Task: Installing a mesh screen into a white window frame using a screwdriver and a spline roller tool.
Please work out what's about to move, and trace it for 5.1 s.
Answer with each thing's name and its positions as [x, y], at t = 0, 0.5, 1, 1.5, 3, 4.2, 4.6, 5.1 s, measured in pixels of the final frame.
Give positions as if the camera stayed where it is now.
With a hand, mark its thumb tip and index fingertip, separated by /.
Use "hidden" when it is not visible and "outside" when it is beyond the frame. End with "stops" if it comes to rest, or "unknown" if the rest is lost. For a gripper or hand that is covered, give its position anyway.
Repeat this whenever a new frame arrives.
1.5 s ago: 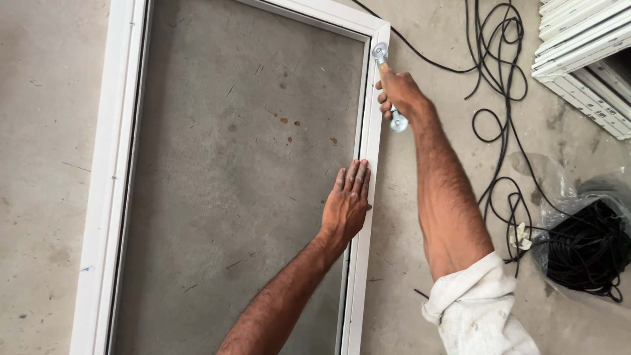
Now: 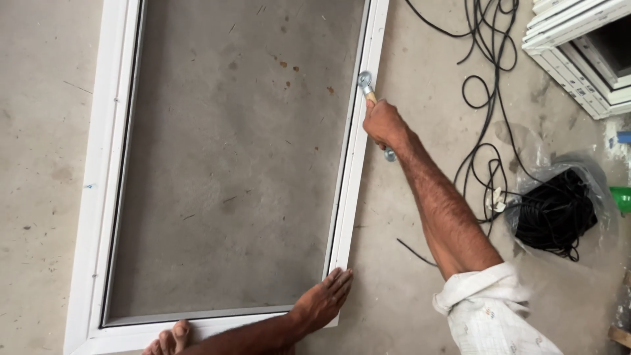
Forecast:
spline roller with wooden handle: [378, 116] [364, 155] [363, 175] [357, 210] [344, 329] [381, 104] [387, 59] [406, 47]
left hand: [331, 311]/[349, 286] [332, 314]/[347, 291] [335, 313]/[350, 291] [339, 318]/[351, 295] [350, 315]/[338, 329] [385, 89]/[376, 101] [388, 29]/[377, 50] [94, 257]/[77, 247]
right hand: [366, 105]/[371, 124] [355, 142]/[363, 154] [352, 162]/[362, 171] [347, 198]/[358, 201] [345, 345]/[341, 337] [384, 108]/[378, 120] [385, 65]/[379, 78] [399, 38]/[396, 53]

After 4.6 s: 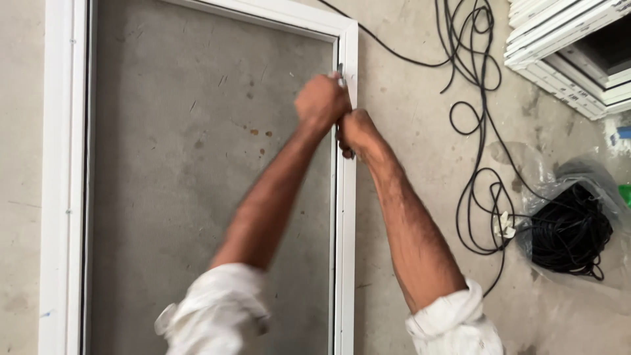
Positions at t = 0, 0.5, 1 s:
spline roller with wooden handle: [344, 106] [365, 87] [346, 323]
left hand: [340, 76]/[332, 97] outside outside
right hand: [343, 113]/[337, 128] [357, 78]/[356, 94] [345, 300]/[340, 316]

